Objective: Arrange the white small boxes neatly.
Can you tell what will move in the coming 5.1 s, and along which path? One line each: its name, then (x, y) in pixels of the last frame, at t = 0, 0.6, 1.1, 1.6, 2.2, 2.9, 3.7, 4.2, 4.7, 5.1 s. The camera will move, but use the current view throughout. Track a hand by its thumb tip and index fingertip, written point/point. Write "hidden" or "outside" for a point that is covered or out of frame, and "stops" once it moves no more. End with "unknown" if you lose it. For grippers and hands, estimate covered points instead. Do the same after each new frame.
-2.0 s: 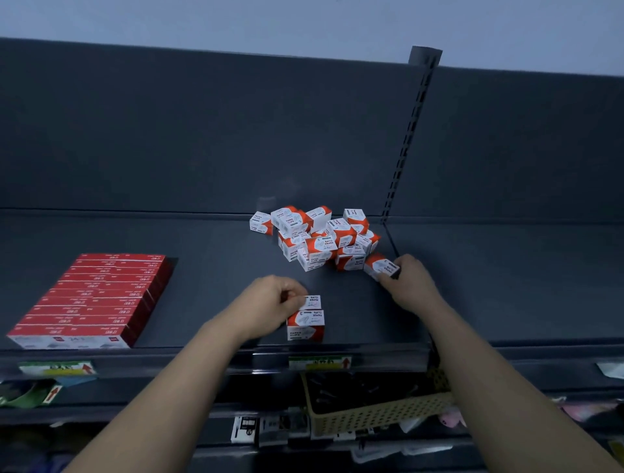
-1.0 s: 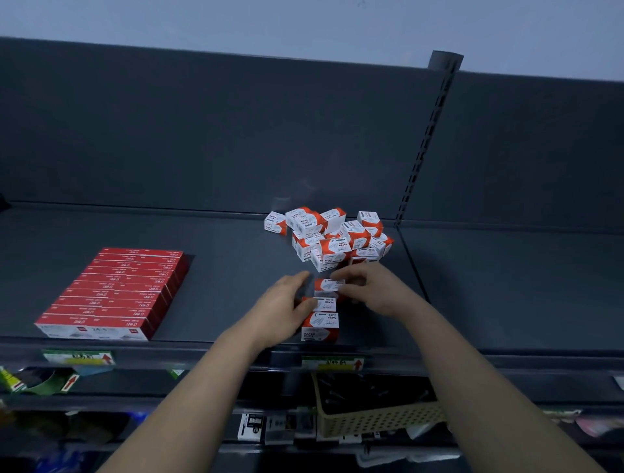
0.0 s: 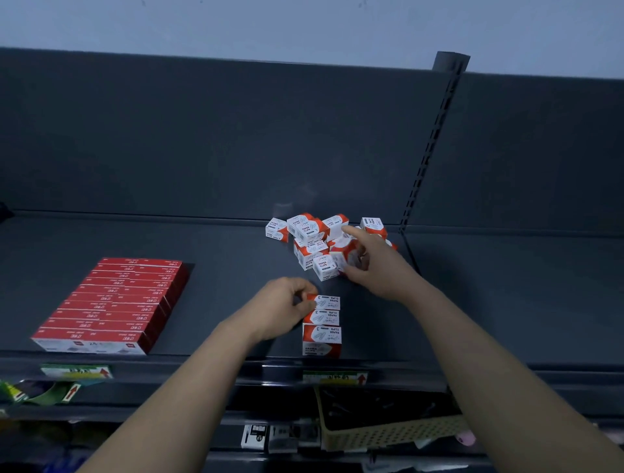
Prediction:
small white and orange box: (343, 248) (330, 286) (324, 290) (330, 291) stops
small white and orange box: (368, 266) (368, 266) (368, 266) (363, 274) (381, 324) (367, 339) (362, 344) stops
small white and orange box: (357, 240) (357, 240) (357, 240) (357, 240) (357, 240) (357, 240) (357, 240) (360, 238) (380, 280) (380, 304)
small white and orange box: (328, 266) (328, 266) (328, 266) (328, 266) (328, 266) (328, 266) (328, 266) (333, 265) (343, 270) (344, 266)
left hand: (316, 300)/(319, 301) (318, 300)/(320, 279) (324, 295)/(323, 277) (331, 299)/(327, 295) (331, 304)/(328, 282) (331, 304)/(327, 286) (317, 265)/(313, 268) (324, 259)/(322, 259) (336, 275)/(335, 259) (341, 267)/(341, 255)
right hand: (338, 262)/(342, 226) (339, 285)/(330, 286) (353, 286)/(345, 277) (364, 278)/(366, 256) (375, 323)/(370, 304) (369, 349)/(357, 323) (376, 262)/(379, 250) (360, 250)/(369, 251) (388, 288)/(387, 271) (392, 304)/(387, 294)

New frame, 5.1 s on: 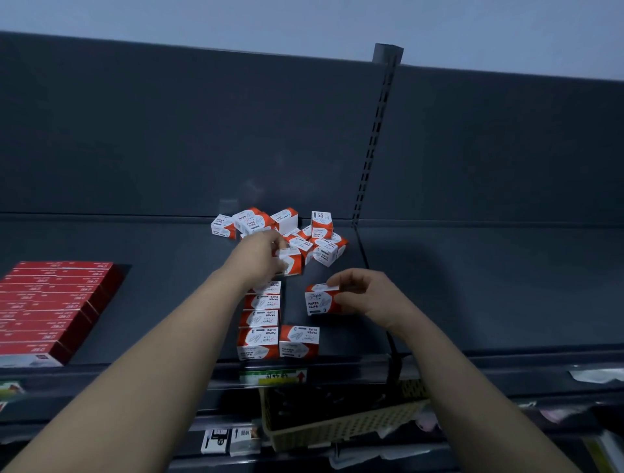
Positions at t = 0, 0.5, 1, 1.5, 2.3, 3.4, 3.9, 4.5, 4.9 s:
small white and orange box: (323, 299) (299, 315) stops
small white and orange box: (289, 261) (288, 271) (301, 295) (300, 300) stops
small white and orange box: (328, 251) (328, 251) (328, 251) (328, 251) (331, 251) (298, 285) stops
small white and orange box: (256, 223) (256, 223) (256, 223) (256, 223) (267, 227) (258, 260) (270, 277) (269, 276) (265, 276)
left hand: (285, 263)/(285, 250) (289, 277)/(284, 261) (267, 276)/(273, 266) (259, 273)/(260, 271) (262, 233)/(250, 221) (253, 257)/(251, 240) (262, 271)/(265, 274) (259, 267)/(258, 265) (268, 222)/(262, 218)
right hand: (334, 298)/(328, 288) (309, 313)/(309, 297) (310, 297)/(308, 287) (319, 271)/(312, 266) (323, 254)/(337, 249) (298, 281)/(290, 277) (296, 281)/(291, 282) (297, 275)/(298, 279) (328, 227)/(336, 226)

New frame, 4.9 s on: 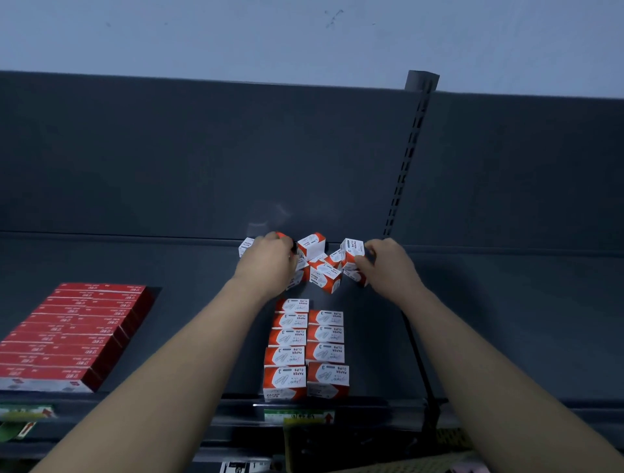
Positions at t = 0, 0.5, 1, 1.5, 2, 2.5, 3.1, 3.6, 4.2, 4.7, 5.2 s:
small white and orange box: (352, 253) (352, 250) (341, 281) (324, 304) stops
small white and orange box: (311, 246) (316, 243) (302, 237) (296, 266) (361, 292) (382, 362) (383, 376) (376, 371) (367, 382) stops
left hand: (296, 249)/(289, 244) (310, 243)/(302, 238) (301, 241)/(293, 233) (292, 272)/(287, 257) (332, 294)/(328, 271) (340, 357)/(336, 318) (324, 347)/(325, 314) (321, 351)/(319, 314) (323, 349)/(322, 314) (317, 297)/(313, 294) (311, 270)/(324, 248)
right hand: (357, 255)/(364, 253) (343, 260)/(361, 257) (345, 294)/(346, 272) (334, 296)/(328, 288) (363, 300)/(362, 285) (387, 370)/(389, 356) (373, 381)/(375, 357) (376, 364)/(373, 348) (366, 395)/(364, 372) (383, 304)/(382, 291) (354, 278)/(366, 278)

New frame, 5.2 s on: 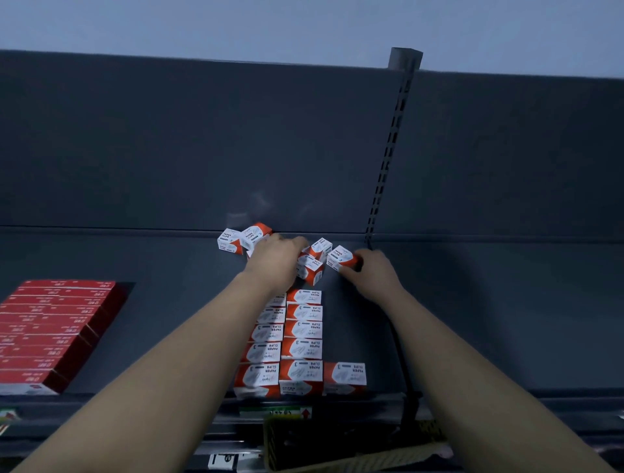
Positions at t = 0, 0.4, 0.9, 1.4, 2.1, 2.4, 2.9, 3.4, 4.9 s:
small white and orange box: (342, 258) (356, 272) (344, 337) (345, 347) stops
small white and orange box: (310, 268) (314, 267) (307, 258) (315, 283) (352, 308) (362, 311) (346, 322) (342, 328) (342, 328)
small white and orange box: (320, 249) (320, 249) (320, 249) (320, 249) (320, 249) (320, 249) (320, 249) (320, 249) (343, 307)
small white and orange box: (295, 253) (295, 253) (295, 253) (295, 253) (295, 253) (295, 253) (295, 253) (295, 253) (317, 247)
left hand: (292, 261)/(306, 239) (310, 267)/(305, 254) (304, 265)/(308, 237) (314, 288)/(308, 267) (308, 309)/(306, 290) (303, 316)/(304, 297) (304, 317)/(302, 296) (291, 277)/(286, 276) (320, 253)/(317, 230)
right hand: (337, 269)/(350, 268) (363, 287)/(360, 265) (354, 344)/(354, 333) (355, 337)/(350, 330) (361, 311)/(358, 297) (359, 313)/(366, 285) (350, 332)/(342, 309) (360, 284)/(355, 267) (344, 314)/(346, 301)

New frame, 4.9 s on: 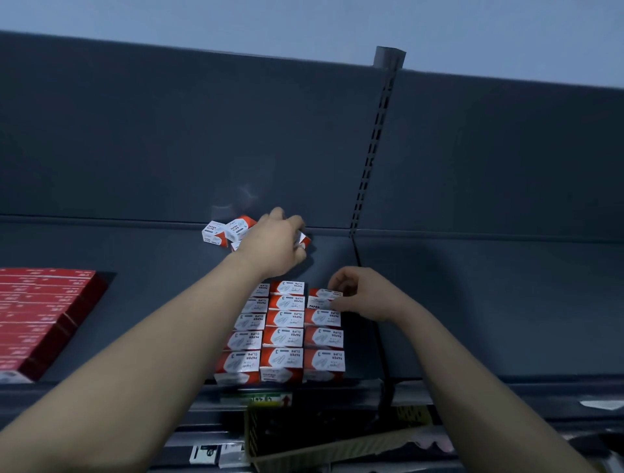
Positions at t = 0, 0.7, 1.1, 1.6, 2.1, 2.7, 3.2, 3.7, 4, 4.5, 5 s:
small white and orange box: (301, 240) (319, 252) (326, 274) (323, 288) stops
small white and orange box: hidden hidden hidden (264, 255) (274, 260) (360, 274) (364, 362) stops
small white and orange box: (246, 246) (246, 246) (246, 246) (246, 246) (246, 246) (246, 246) (246, 246) (246, 246) (246, 246) (252, 252) (293, 254)
small white and orange box: (240, 227) (240, 227) (240, 227) (240, 227) (240, 227) (240, 227) (240, 227) (240, 227) (240, 227) (240, 227) (260, 227)
left hand: (303, 245)/(302, 223) (319, 250)/(307, 244) (272, 247)/(278, 244) (258, 261)/(250, 248) (269, 259)/(272, 243) (338, 284)/(340, 255) (327, 319)/(324, 290) (307, 295)/(302, 293) (259, 274)/(254, 271) (220, 232)/(220, 233) (254, 230)/(244, 222)
right hand: (326, 305)/(328, 292) (324, 272)/(321, 250) (336, 275)/(330, 265) (333, 270)/(325, 265) (321, 263)/(313, 250) (370, 281)/(369, 265) (377, 374)/(373, 355) (370, 312)/(367, 288) (326, 271)/(328, 245) (259, 249)/(249, 231) (297, 246)/(293, 243)

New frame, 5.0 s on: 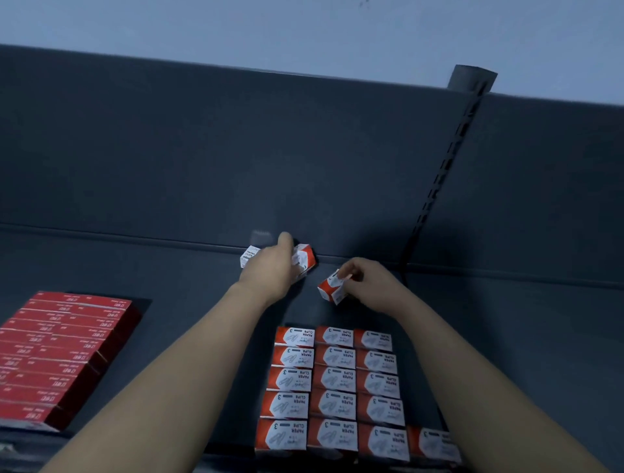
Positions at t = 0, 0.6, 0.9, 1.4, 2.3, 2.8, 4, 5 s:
small white and orange box: (334, 287) (418, 315) (434, 379) (428, 413) (420, 408) stops
small white and orange box: (302, 258) (358, 275) (381, 295) (390, 325) (413, 380) stops
small white and orange box: hidden (289, 267) (289, 267) (289, 267) (289, 267) (289, 267) (424, 315) (418, 367)
small white and orange box: (251, 257) (251, 257) (251, 257) (251, 257) (251, 257) (260, 258) (333, 266) (406, 323)
left hand: (297, 262)/(286, 253) (354, 281)/(355, 258) (379, 301)/(372, 270) (392, 334)/(390, 306) (372, 351)/(367, 333) (258, 272)/(252, 280) (340, 277)/(328, 258) (390, 322)/(390, 294)
right hand: (342, 283)/(338, 279) (420, 314)/(423, 298) (431, 381)/(424, 353) (430, 412)/(427, 406) (424, 361)/(416, 360) (327, 276)/(331, 262) (414, 317)/(406, 299) (424, 344)/(421, 330)

